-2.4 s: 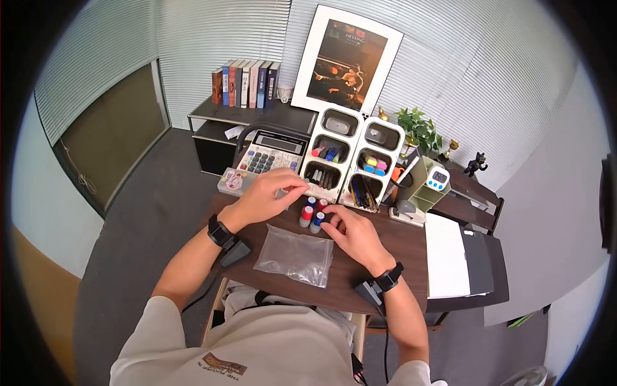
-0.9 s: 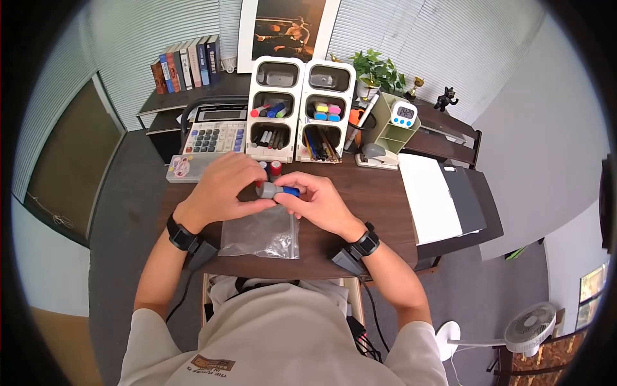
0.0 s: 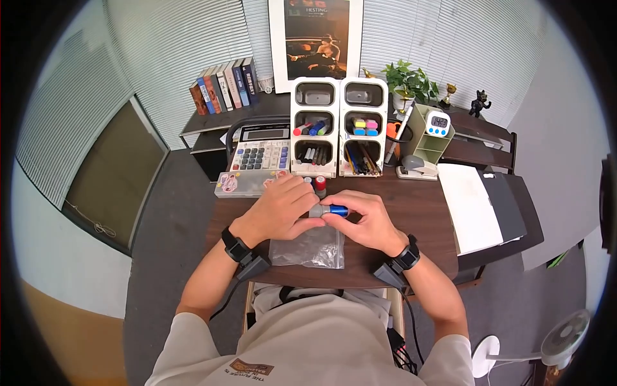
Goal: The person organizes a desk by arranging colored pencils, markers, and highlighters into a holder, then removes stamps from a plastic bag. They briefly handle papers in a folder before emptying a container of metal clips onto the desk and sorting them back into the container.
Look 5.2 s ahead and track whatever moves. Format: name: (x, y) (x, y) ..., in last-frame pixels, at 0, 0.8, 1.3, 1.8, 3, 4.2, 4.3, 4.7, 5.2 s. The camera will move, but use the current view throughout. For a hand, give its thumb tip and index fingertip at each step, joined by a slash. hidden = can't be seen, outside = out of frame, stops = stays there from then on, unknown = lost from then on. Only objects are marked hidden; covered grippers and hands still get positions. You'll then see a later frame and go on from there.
blue and gray stamp: (334, 210) (334, 212) (340, 205) (387, 182) (345, 195) (331, 209) (332, 209) (333, 213) (336, 215)
gray stamp cap: (315, 211) (315, 213) (306, 207) (276, 185) (304, 202) (311, 209) (312, 210) (315, 211) (317, 213)
left hand: (323, 226)/(311, 204) (322, 229)/(311, 205) (316, 218)/(304, 198) (287, 188)/(282, 180) (315, 218)/(310, 192) (318, 227)/(304, 202) (318, 227)/(305, 204) (320, 230)/(306, 207) (320, 232)/(309, 209)
right hand: (326, 219)/(323, 202) (327, 221)/(324, 203) (332, 215)/(332, 197) (393, 172)/(385, 189) (349, 195)/(335, 188) (343, 203)/(321, 202) (341, 206)/(321, 208) (340, 208)/(321, 216) (342, 213)/(318, 215)

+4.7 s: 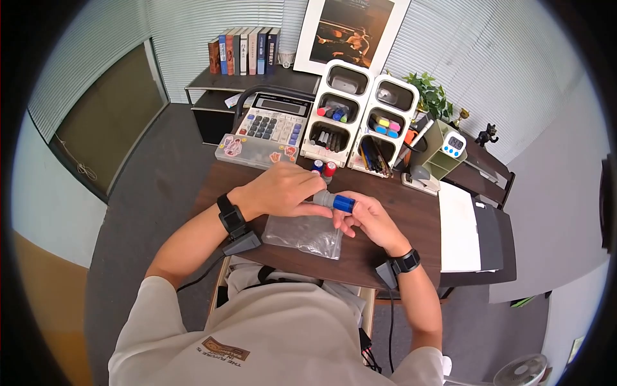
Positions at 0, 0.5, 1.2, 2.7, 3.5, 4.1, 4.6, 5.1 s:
blue and gray stamp: (339, 203) (342, 205) (366, 200) (345, 206) (371, 196) (348, 203) (341, 207) (334, 211)
gray stamp cap: (320, 197) (321, 199) (347, 197) (328, 201) (362, 214) (338, 212) (328, 210) (319, 210)
left hand: (323, 217)/(316, 190) (323, 219)/(318, 193) (324, 210)/(332, 183) (323, 212)/(333, 192) (324, 216)/(325, 199) (321, 235)/(333, 200) (323, 228)/(329, 196) (325, 230)/(319, 193)
right hand: (353, 201)/(328, 203) (356, 205)/(324, 201) (390, 194)/(334, 202) (362, 203)/(324, 206) (364, 192)/(362, 190) (349, 201)/(342, 201) (344, 212)/(346, 202) (339, 218)/(338, 207)

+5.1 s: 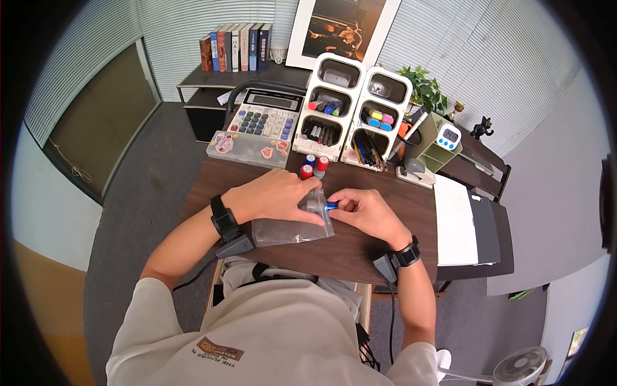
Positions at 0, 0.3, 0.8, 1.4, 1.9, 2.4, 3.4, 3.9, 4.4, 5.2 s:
blue and gray stamp: (328, 206) (323, 204) (317, 209) (315, 209) (316, 206) (322, 204) (317, 202) (323, 199) (326, 201) (323, 206)
clear plastic zip bag: (294, 223) (294, 227) (296, 226) (300, 229) (300, 221) (305, 218) (304, 219) (308, 219) (308, 223) (303, 217)
left hand: (319, 225)/(312, 188) (322, 228)/(315, 192) (321, 226)/(306, 196) (323, 226)/(312, 201) (308, 169)/(296, 169) (309, 201)/(305, 190) (308, 217)/(308, 196) (308, 217)/(319, 187) (307, 221)/(323, 193) (307, 173)/(311, 160)
right hand: (333, 213)/(331, 202) (329, 212)/(329, 200) (327, 217)/(328, 205) (321, 220)/(328, 194) (324, 215)/(323, 200) (331, 211)/(339, 190) (329, 211)/(327, 197) (336, 205)/(338, 195) (336, 211)/(334, 195) (334, 219)/(335, 198)

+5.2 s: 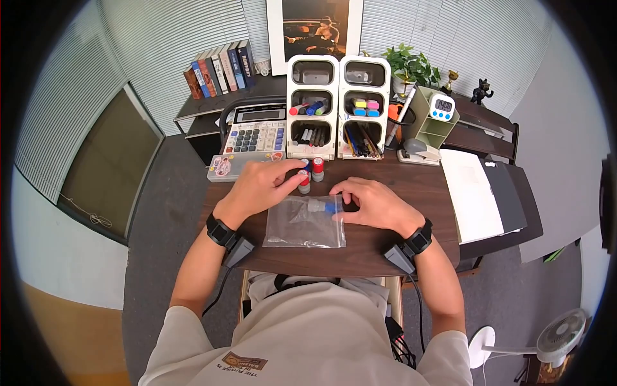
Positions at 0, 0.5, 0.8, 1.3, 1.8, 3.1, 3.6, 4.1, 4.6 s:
red and gray stamp: (304, 180) (304, 180) (303, 180) (305, 181) (306, 170) (337, 198) (336, 195) (355, 171) (341, 181)
gray stamp cap: (305, 189) (305, 189) (304, 189) (309, 185) (324, 173) (324, 197) (322, 191) (287, 153) (305, 179)
left hand: (301, 178)/(303, 165) (299, 184)/(304, 165) (298, 185)/(305, 168) (302, 188)/(300, 174) (299, 181)/(294, 163) (316, 211)/(328, 188) (317, 203)/(325, 184) (288, 163)/(288, 144) (310, 192)/(310, 172)
right hand: (339, 218)/(337, 196) (338, 221)/(336, 197) (335, 219)/(338, 198) (334, 217)/(332, 187) (338, 213)/(337, 186) (328, 207)/(321, 190) (330, 198)/(322, 181) (351, 181)/(341, 159) (342, 188)/(336, 172)

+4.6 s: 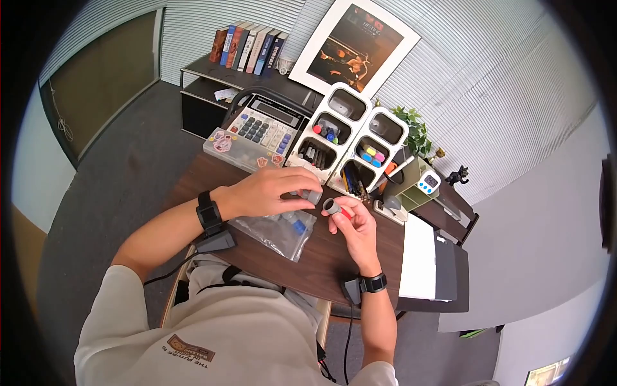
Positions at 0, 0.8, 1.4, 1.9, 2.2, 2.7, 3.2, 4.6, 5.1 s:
red and gray stamp: (337, 209) (333, 214) (330, 212) (338, 208) (330, 229) (329, 226) (320, 222) (300, 233) (298, 231)
gray stamp cap: (311, 196) (318, 211) (317, 206) (321, 206) (323, 237) (326, 234) hidden (313, 233) (312, 232)
left hand: (308, 208)/(318, 191) (310, 221)/(322, 206) (310, 214)/(324, 199) (309, 212)/(318, 196) (292, 211)/(293, 197) (286, 224)/(288, 207) (285, 223)/(289, 207) (287, 224)/(298, 214) (287, 226)/(300, 215)
right hand: (333, 215)/(333, 199) (322, 220)/(322, 205) (342, 212)/(329, 196) (339, 210)/(332, 199) (334, 220)/(328, 223) (333, 215)/(323, 214) (327, 226)/(328, 212) (314, 238)/(318, 228) (306, 242)/(312, 216)

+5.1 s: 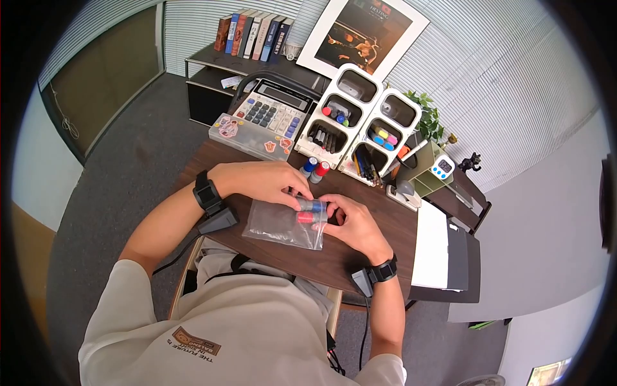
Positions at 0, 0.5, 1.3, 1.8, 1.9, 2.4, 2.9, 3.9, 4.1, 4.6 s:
red and gray stamp: (319, 172) (319, 172) (319, 172) (319, 172) (319, 172) (319, 172) (319, 172) (319, 172) (317, 171) (334, 176)
left hand: (296, 212)/(310, 201) (294, 208)/(300, 198) (292, 218)/(305, 197) (292, 220)/(305, 200) (291, 219)/(305, 199) (295, 219)/(307, 195) (294, 217)/(308, 196) (310, 167)/(294, 165) (310, 159)/(290, 161) (312, 187)/(310, 164)
right hand: (316, 228)/(322, 201) (310, 227)/(324, 204) (323, 228)/(322, 202) (322, 227)/(324, 203) (322, 227)/(323, 203) (320, 226)/(323, 201) (320, 227)/(323, 198) (331, 187)/(332, 167) (322, 177)/(323, 157) (332, 186)/(344, 171)

